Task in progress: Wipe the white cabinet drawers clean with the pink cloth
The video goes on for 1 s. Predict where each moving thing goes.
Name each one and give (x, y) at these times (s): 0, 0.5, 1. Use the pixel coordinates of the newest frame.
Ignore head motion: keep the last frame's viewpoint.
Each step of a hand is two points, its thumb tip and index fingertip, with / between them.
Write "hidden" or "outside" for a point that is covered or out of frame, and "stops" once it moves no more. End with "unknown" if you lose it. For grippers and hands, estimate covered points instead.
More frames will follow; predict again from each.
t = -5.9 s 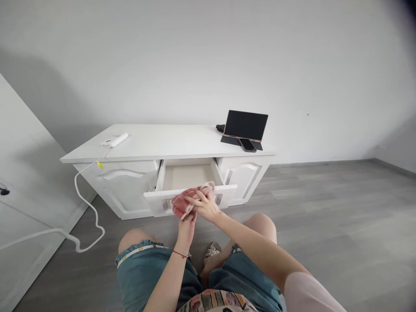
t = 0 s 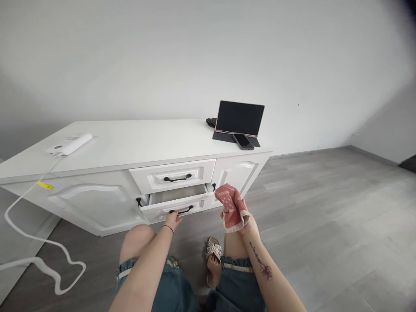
pink patterned cloth: (231, 206) (240, 210) (210, 204)
white drawer with black handle: (180, 207) (181, 220) (181, 229)
left hand: (176, 207)/(176, 208) (179, 228)/(176, 227) (181, 236)/(176, 234)
right hand: (229, 202)/(223, 206) (243, 210)/(244, 210) (206, 200)/(206, 203)

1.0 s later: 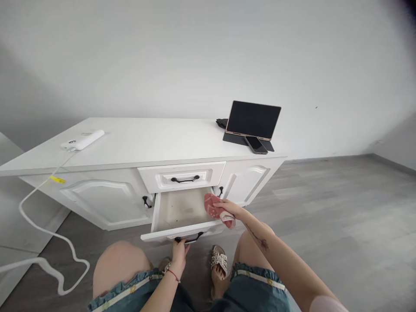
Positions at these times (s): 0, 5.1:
pink patterned cloth: (218, 209) (184, 223)
white drawer with black handle: (187, 231) (187, 223)
right hand: (213, 205)/(213, 208) (181, 239)/(181, 238)

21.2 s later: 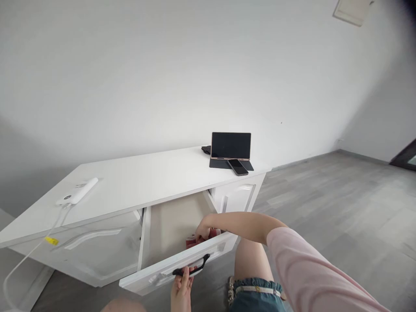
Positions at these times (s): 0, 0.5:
white drawer with black handle: (183, 260) (193, 249)

